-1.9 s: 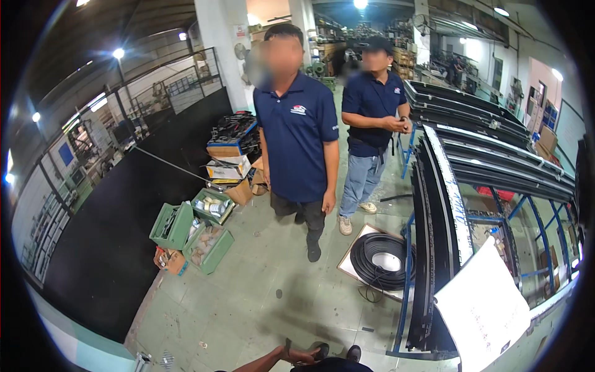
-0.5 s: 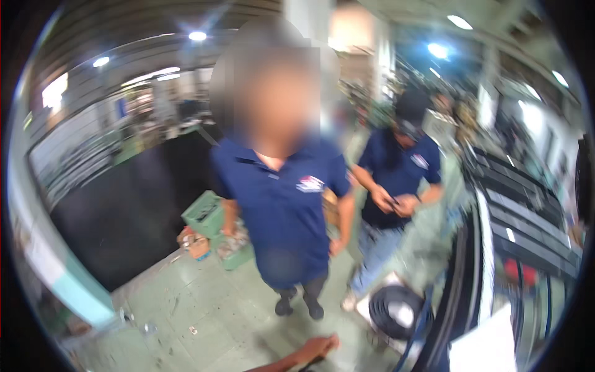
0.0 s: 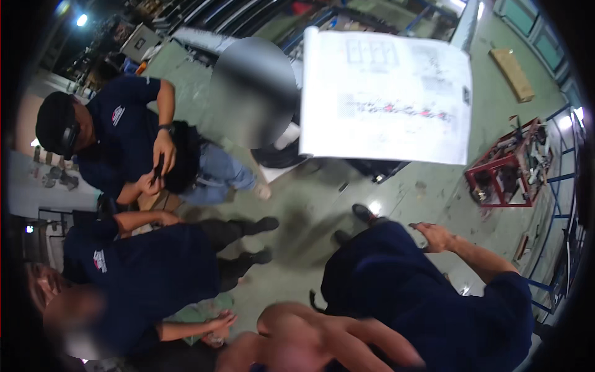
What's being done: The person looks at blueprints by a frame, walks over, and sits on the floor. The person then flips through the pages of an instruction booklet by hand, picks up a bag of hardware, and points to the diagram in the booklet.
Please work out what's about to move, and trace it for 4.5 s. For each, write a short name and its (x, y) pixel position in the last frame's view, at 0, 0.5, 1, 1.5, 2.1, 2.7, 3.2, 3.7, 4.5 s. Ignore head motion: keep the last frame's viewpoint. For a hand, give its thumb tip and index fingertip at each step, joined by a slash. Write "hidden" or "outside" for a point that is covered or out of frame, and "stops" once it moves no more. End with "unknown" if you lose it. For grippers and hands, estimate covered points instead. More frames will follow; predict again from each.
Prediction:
left hand: outside (301, 320)/(384, 276) (361, 292)/(372, 262) (348, 308)/(366, 289) (369, 306)/(376, 277) (361, 285)/(347, 285) (332, 283)/(335, 278) (359, 175)/(372, 170) (350, 180)/(367, 173)
right hand: (418, 252)/(412, 225) (410, 280)/(412, 256) (413, 266)/(406, 253) (409, 254)/(404, 245) (412, 255)/(406, 246) (388, 307)/(369, 292) unknown

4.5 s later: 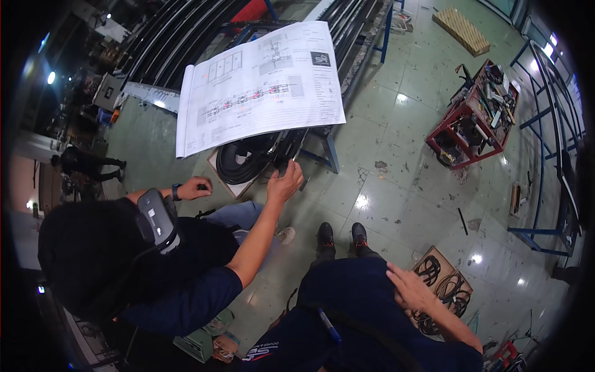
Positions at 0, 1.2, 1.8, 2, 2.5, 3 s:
left hand: (274, 170)/(289, 160) (286, 167)/(289, 161) (293, 160)/(293, 154) (287, 173)/(281, 170) (283, 197)/(286, 191) (300, 261)/(302, 261)
right hand: (397, 289)/(389, 274) (389, 291)/(383, 280) (419, 269)/(409, 263) (407, 281)/(395, 276) (394, 287)/(375, 275) (421, 280)/(411, 264)

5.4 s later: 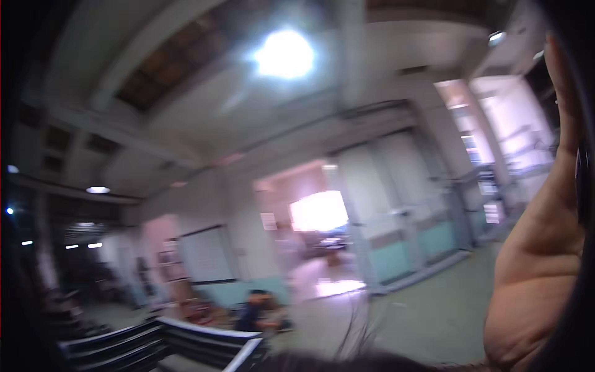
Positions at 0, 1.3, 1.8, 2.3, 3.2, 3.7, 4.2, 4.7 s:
right hand: (463, 276)/(549, 156) (300, 286)/(297, 283) (307, 320)/(305, 323) (279, 329)/(280, 326) outside outside outside outside

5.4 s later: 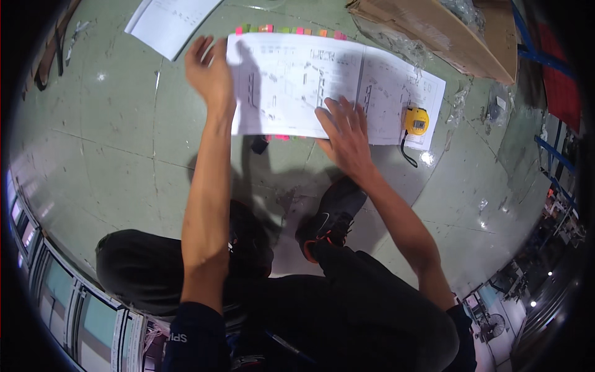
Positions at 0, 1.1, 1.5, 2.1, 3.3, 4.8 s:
left hand: (224, 38)/(206, 36) (210, 91)/(227, 90) (246, 67)/(225, 63) (237, 57)/(226, 45) (274, 75)/(260, 73) (296, 85)/(287, 85)
right hand: (321, 138)/(324, 114) (336, 123)/(335, 114) (316, 70)/(316, 46) (303, 64)/(289, 35) (280, 77)/(301, 59) (302, 123)/(320, 94)

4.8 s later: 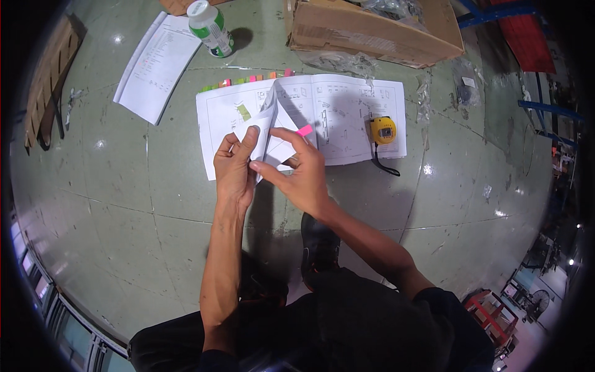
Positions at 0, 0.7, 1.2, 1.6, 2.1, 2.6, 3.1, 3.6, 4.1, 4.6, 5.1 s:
instruction booklet with colored tabs: (307, 124) (304, 124) (305, 125) (301, 138) (311, 129) (316, 123) (321, 124) (322, 125) (323, 122) (306, 123) (307, 122)
left hand: (251, 130)/(247, 132) (298, 155)/(284, 155) (298, 156)/(279, 157) (269, 139)/(266, 130) (198, 98)/(196, 99) (336, 152)/(325, 116) (342, 162)/(339, 124) (359, 175)/(362, 134) (277, 148)/(273, 144) (237, 165)/(234, 168) (236, 169)/(235, 171)
right hand: (262, 162)/(273, 132) (289, 173)/(297, 144) (298, 173)/(302, 149) (346, 155)/(339, 150) (405, 130)/(396, 134) (385, 140)/(380, 134) (388, 154)/(381, 157) (382, 149)/(384, 143) (394, 148)/(388, 145) (393, 144)/(388, 141) (398, 143)/(392, 141)

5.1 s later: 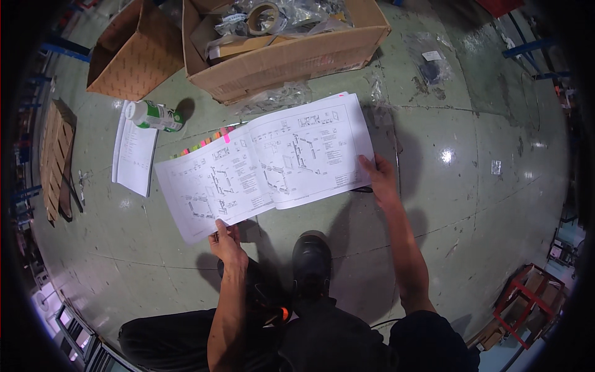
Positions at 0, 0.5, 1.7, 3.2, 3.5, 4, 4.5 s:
instruction booklet with colored tabs: (263, 166) (266, 165) (247, 171) (275, 160) (276, 159) (262, 165) (262, 165)
left hand: (218, 221)/(218, 222) (202, 217)/(178, 222) (181, 212)/(191, 210) (233, 205)/(238, 201) (225, 204)/(230, 199) (179, 215)/(187, 212) (184, 213)/(190, 209)
right hand: (362, 157)/(358, 156) (361, 159)/(358, 156) (314, 178)/(316, 171) (351, 157)/(353, 145) (356, 156)/(362, 136) (373, 150)/(365, 142) (376, 151)/(365, 140)

